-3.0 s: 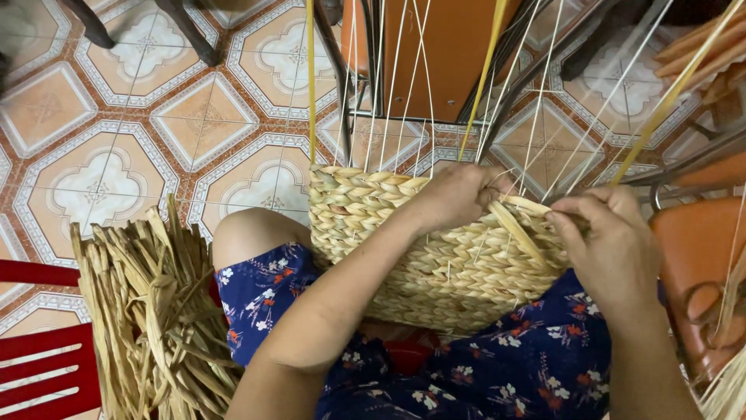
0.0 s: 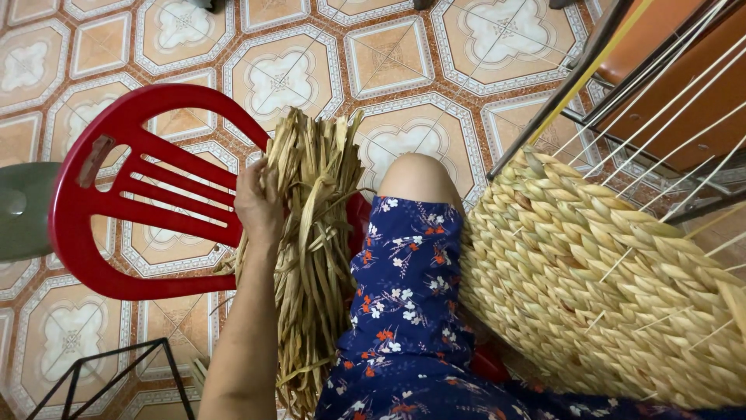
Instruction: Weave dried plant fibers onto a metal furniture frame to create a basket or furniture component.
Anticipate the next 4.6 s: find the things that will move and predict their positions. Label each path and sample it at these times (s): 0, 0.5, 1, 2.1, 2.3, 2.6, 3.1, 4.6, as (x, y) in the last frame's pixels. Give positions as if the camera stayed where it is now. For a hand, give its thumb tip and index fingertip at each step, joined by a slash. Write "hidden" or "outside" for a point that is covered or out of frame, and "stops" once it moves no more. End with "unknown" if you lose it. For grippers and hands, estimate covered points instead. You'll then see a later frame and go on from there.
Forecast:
yellow metal frame with woven panel: hidden hidden hidden outside outside outside (729, 322) (703, 313)
dried plant fiber strand: hidden hidden (349, 171) (543, 351) (539, 363) outside outside outside
left hand: (269, 174)/(267, 169) (282, 162)/(279, 163) (336, 172)/(339, 179) (676, 331)/(668, 332) (697, 355)/(686, 360) (715, 333)/(712, 319) outside outside/(731, 294)

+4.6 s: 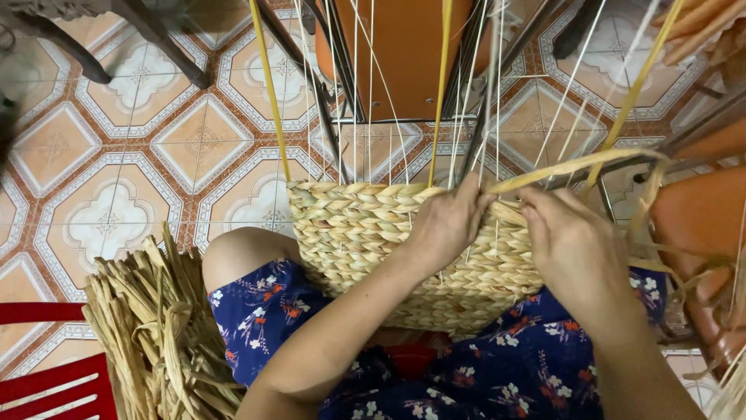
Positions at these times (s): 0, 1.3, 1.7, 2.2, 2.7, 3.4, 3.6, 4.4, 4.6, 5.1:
dried plant fiber strand: (600, 159) (548, 287) (551, 287) (551, 222) (594, 157) (560, 210) (559, 212) (566, 205) (610, 154) (626, 161)
left hand: (489, 194)/(479, 197) (487, 195)/(487, 206) (482, 193)/(490, 178) (503, 186)/(502, 181) (517, 195)/(500, 201) (501, 194)/(505, 197) (521, 204)/(533, 194) (542, 203)/(535, 204) (531, 192)/(516, 201) (535, 192)/(533, 194)
right hand: (533, 205)/(527, 196) (580, 224)/(581, 197) (572, 229)/(579, 223) (538, 250)/(530, 238) (544, 223)/(540, 217) (595, 217)/(586, 192) (571, 228)/(580, 211) (585, 207)/(585, 200) (575, 211)/(573, 207) (594, 202)/(576, 199)

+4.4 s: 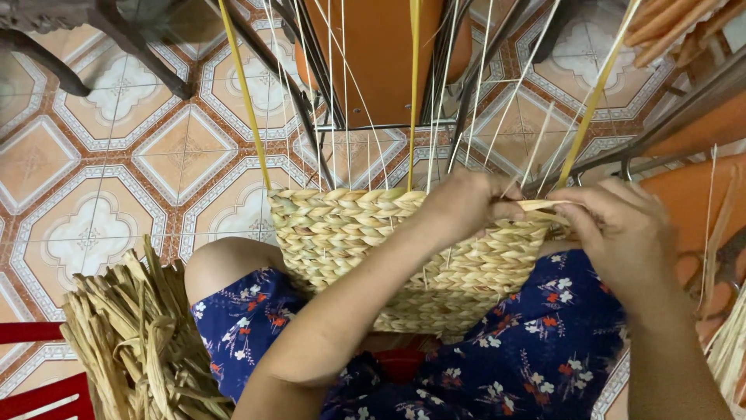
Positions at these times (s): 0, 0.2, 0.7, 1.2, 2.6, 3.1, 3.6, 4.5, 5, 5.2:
yellow metal frame with woven panel: (403, 243) (403, 246) (405, 251) (402, 247) (406, 249) (403, 249) (407, 250) (402, 250) (396, 254) (397, 257)
dried plant fiber strand: (545, 205) (585, 155) (599, 162) (546, 208) (604, 190) (595, 202) (578, 215) (666, 265) (653, 270) (654, 283)
left hand: (521, 204)/(515, 205) (511, 194)/(497, 203) (514, 194)/(512, 195) (521, 202)/(526, 199) (527, 199)/(520, 201) (518, 199)/(535, 192) (518, 182)/(523, 172) (549, 200)/(532, 211) (530, 192)/(526, 195) (532, 201)/(522, 213)
right hand: (562, 207)/(562, 201) (551, 211)/(549, 207) (571, 201)/(554, 199) (557, 217)/(566, 212) (596, 167)/(589, 164) (600, 211)/(593, 185) (626, 217)/(619, 205) (599, 206)/(592, 197) (558, 188)/(553, 163) (556, 190)/(550, 168)

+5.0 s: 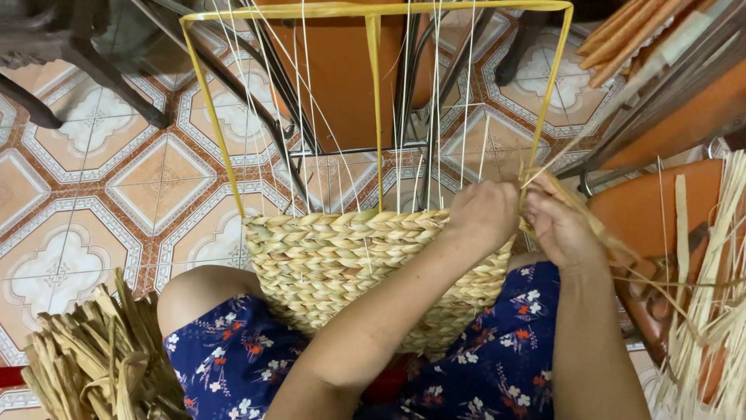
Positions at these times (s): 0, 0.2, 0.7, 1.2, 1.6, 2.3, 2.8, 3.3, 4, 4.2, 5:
dried plant fiber strand: (624, 268) (625, 281) (628, 271) (648, 272) (631, 275) (609, 215) (597, 231) (492, 164) (456, 309) (453, 304) (474, 311)
left hand: (505, 199)/(502, 202) (508, 207)/(499, 219) (508, 178)/(511, 177) (543, 222)/(536, 198) (533, 199)/(523, 208) (509, 208)/(515, 197) (510, 186)/(505, 188) (483, 245)/(491, 243) (487, 222)/(496, 211) (502, 204)/(502, 203) (465, 227)/(466, 206)
right hand: (531, 194)/(526, 170) (530, 196)/(523, 175) (547, 189)/(539, 187) (607, 219)/(612, 212) (538, 231)/(532, 218) (530, 207)/(525, 197) (519, 221)/(510, 200) (536, 219)/(534, 196) (523, 192)/(521, 181) (527, 195)/(525, 186) (513, 198)/(512, 192)

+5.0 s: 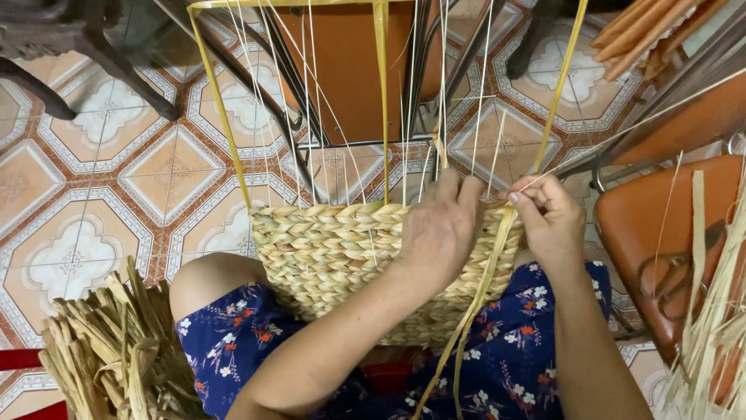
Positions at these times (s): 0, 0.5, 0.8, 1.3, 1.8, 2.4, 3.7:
dried plant fiber strand: (476, 306) (407, 250) (455, 159) (495, 144) (556, 138) (420, 231) (342, 191)
left hand: (466, 221)/(468, 200) (465, 225)/(470, 214) (445, 167)/(460, 177) (475, 260)/(478, 231) (491, 200)/(489, 178) (453, 209)/(457, 178) (458, 188)/(465, 175)
right hand: (515, 193)/(514, 186) (503, 219)/(497, 192) (503, 197)/(498, 186) (508, 192)/(505, 182) (520, 193)/(515, 186) (500, 199)/(490, 188) (488, 189)/(488, 181)

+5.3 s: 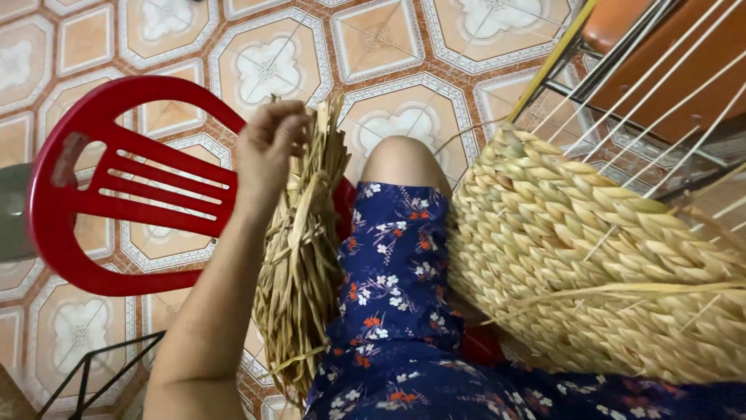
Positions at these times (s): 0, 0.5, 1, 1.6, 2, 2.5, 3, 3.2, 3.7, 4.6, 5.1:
yellow metal frame with woven panel: hidden hidden (599, 286) (600, 266) (596, 264) (606, 269) (595, 264) (604, 267) (608, 268) (604, 266) (601, 265)
dried plant fiber strand: hidden hidden (640, 313) (730, 297) (575, 314) (663, 261) outside outside outside outside outside
dried plant fiber strand: hidden hidden hidden (499, 197) (507, 170) (505, 194) (483, 195) (503, 199) (506, 221) (504, 226) (487, 229)
left hand: (298, 125)/(305, 112) (272, 147)/(267, 152) (385, 98)/(414, 78) outside (745, 270)/(740, 269) (693, 286)/outside outside outside/(717, 268) outside/(723, 286) (740, 275)/outside (640, 191)/(646, 208)

